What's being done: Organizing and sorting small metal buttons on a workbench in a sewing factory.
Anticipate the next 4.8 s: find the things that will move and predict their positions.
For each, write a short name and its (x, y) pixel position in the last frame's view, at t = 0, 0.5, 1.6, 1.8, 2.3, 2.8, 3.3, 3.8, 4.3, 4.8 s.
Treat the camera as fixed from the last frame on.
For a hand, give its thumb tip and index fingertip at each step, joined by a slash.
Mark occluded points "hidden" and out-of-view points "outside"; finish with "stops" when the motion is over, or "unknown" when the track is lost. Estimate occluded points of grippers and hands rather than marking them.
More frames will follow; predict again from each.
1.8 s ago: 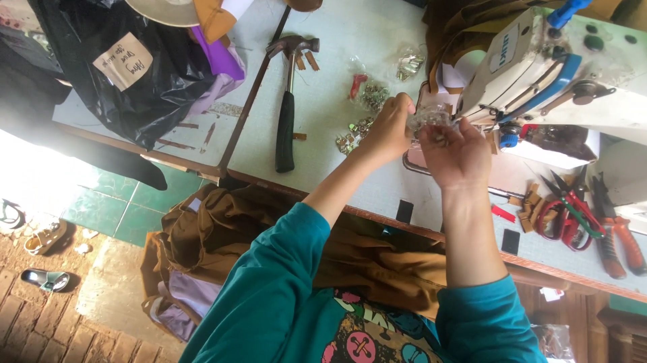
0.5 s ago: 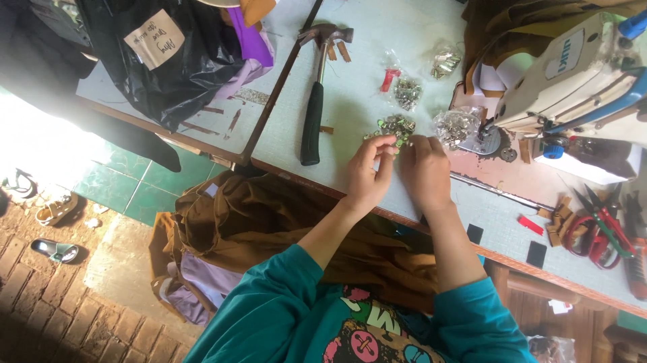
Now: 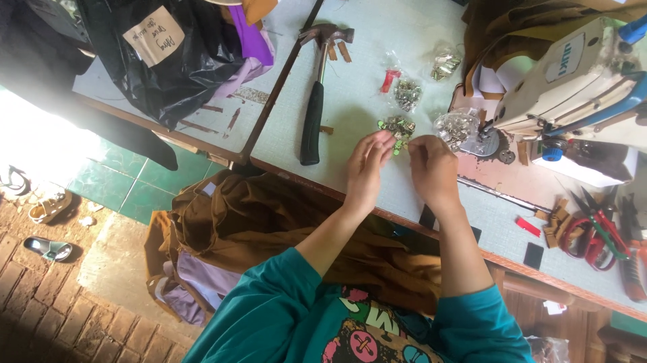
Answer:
handful of small metal buttons: hidden hidden (378, 149) (377, 146) (382, 149) hidden hidden hidden hidden (399, 173)
left hand: (380, 143)/(386, 131) (378, 142)/(380, 127) (374, 133)/(384, 125) (371, 131)/(381, 124) (377, 133)/(389, 127) (406, 152)/(410, 140) (410, 156)/(409, 143) (410, 158)/(404, 141) (406, 158)/(404, 146) (410, 159)/(408, 150)
right hand: (417, 147)/(413, 147) (407, 145)/(404, 135) (435, 118)/(429, 114) (418, 131)/(410, 131) (415, 135)/(412, 133) (423, 152)/(420, 144) (429, 150)/(427, 143) (430, 157)/(427, 150) (419, 157)/(415, 147) (425, 157)/(421, 150)

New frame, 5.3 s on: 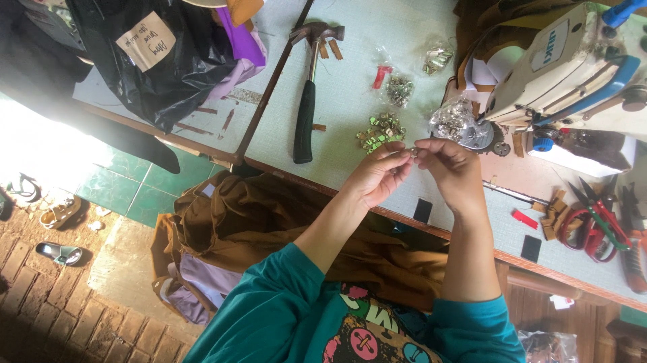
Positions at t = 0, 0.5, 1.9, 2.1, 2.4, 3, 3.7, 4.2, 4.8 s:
clear plastic bag of silver buttons: (452, 119) (452, 119) (452, 119) (452, 119) (463, 112) (449, 107) (440, 117) (444, 110) (449, 105)
handful of small metal buttons: hidden hidden hidden hidden (465, 147) (451, 112) hidden hidden hidden
left hand: (406, 155)/(402, 145) (403, 145)/(404, 136) (442, 157)/(451, 154) (447, 155)/(458, 144) (446, 133)/(449, 126) (430, 110)/(436, 110) (419, 111)/(429, 112) (433, 111)/(425, 110) (423, 118)/(435, 112)
right hand: (423, 152)/(419, 146) (417, 148)/(412, 143) (439, 158)/(432, 152) (443, 160)/(436, 153) (489, 138)/(476, 130) (496, 87)/(467, 100) (408, 145)/(405, 141) (444, 137)/(447, 123) (445, 132)/(431, 123)

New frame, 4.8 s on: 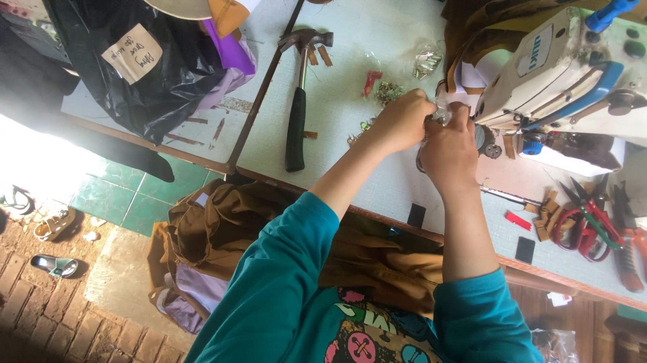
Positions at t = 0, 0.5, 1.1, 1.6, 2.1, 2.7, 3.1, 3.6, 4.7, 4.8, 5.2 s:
clear plastic bag of silver buttons: (441, 111) (430, 122) (427, 114) stops
handful of small metal buttons: hidden hidden hidden hidden hidden (354, 154) (358, 153) (364, 152) (378, 154) stops
left hand: (416, 124)/(427, 118) (409, 128)/(421, 126) (353, 160)/(365, 141) (357, 151)/(362, 148) (372, 147)/(379, 135) (353, 136)/(362, 125) (343, 134)/(350, 129) (354, 132)/(370, 129) (392, 134)/(393, 131) (383, 130)/(387, 127) (369, 128)/(388, 125)
right hand: (438, 138)/(424, 130) (443, 142)/(440, 131) (382, 161)/(379, 153) (384, 159)/(381, 155) (408, 152)/(408, 147) (400, 142)/(395, 138) (379, 160)/(373, 160) (379, 142)/(373, 139) (401, 146)/(401, 147) (405, 147)/(404, 148) (412, 140)/(406, 136)

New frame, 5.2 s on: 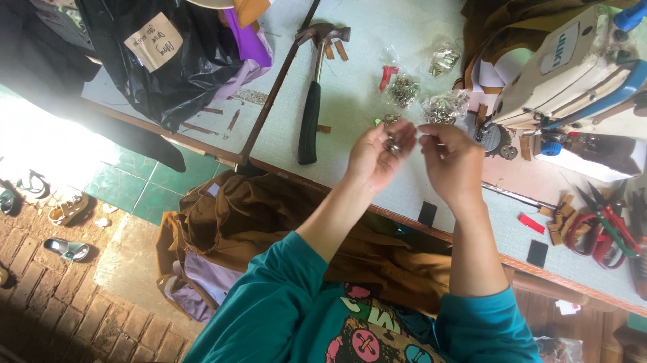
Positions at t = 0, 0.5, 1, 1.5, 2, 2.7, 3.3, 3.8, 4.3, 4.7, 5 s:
handful of small metal buttons: (391, 145) (367, 137) (368, 137) (388, 144) (414, 137) (454, 126) hidden hidden hidden hidden hidden
left hand: (382, 124)/(401, 121) (355, 118)/(374, 112) (357, 119)/(375, 111) (380, 123)/(397, 118) (474, 138)/(481, 126) (434, 110)/(440, 103) (434, 119)/(445, 103) (368, 140)/(373, 125) (369, 161)/(376, 150) (380, 151)/(389, 136) (391, 140)/(399, 133)
right hand: (426, 135)/(420, 131) (401, 150)/(403, 150) (404, 149)/(407, 147) (412, 125)/(408, 132) (460, 145)/(447, 136) (494, 111)/(463, 110) (475, 126)/(459, 114) (409, 148)/(409, 146) (423, 147)/(419, 144) (422, 148)/(420, 144) (422, 143)/(422, 139)

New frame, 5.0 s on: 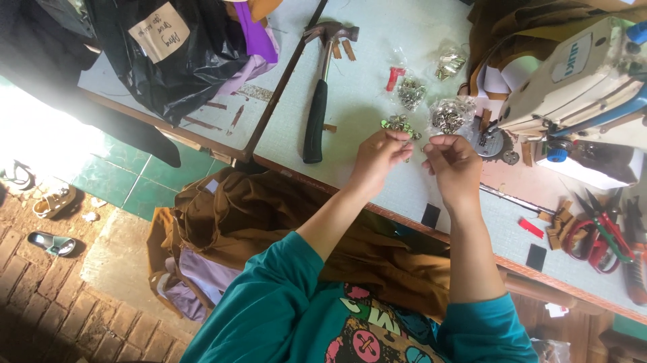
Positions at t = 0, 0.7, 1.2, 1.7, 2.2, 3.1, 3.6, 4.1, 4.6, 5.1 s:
handful of small metal buttons: hidden (373, 136) (374, 143) (373, 140) (366, 134) (391, 141) (407, 146) (450, 149) hidden hidden
left hand: (399, 142)/(407, 136) (359, 115)/(381, 109) (362, 120)/(384, 115) (361, 119)/(382, 112) (353, 113)/(372, 107) (377, 124)/(373, 106) (409, 124)/(419, 117) (435, 121)/(444, 115) (433, 118)/(441, 113) (427, 120)/(437, 114)
right hand: (430, 146)/(430, 143) (408, 157)/(404, 156) (409, 135)/(404, 131) (408, 137)/(404, 137) (391, 157)/(386, 159) (388, 147)/(388, 142) (447, 143)/(438, 145) (477, 139)/(457, 131) (515, 109)/(465, 114) (435, 143)/(433, 143)

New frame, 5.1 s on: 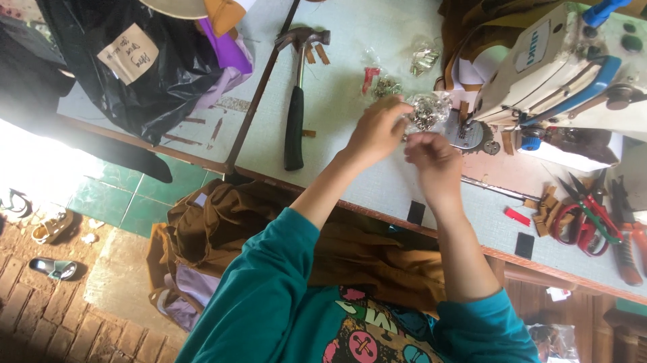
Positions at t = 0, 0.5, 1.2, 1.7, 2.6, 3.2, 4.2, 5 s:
handful of small metal buttons: hidden hidden hidden hidden (373, 161) (355, 147) (358, 144) (358, 137)
left hand: (403, 119)/(414, 112) (385, 159)/(385, 142) (389, 154)/(393, 145) (389, 154)/(394, 148) (358, 135)/(381, 134) (349, 127)/(358, 118) (348, 123)/(361, 115) (349, 122)/(363, 114)
right hand: (413, 143)/(410, 142) (408, 151)/(406, 150) (394, 155)/(396, 149) (400, 152)/(398, 149) (387, 154)/(379, 153) (392, 141)/(390, 139) (373, 132)/(371, 132) (375, 127)/(368, 120)

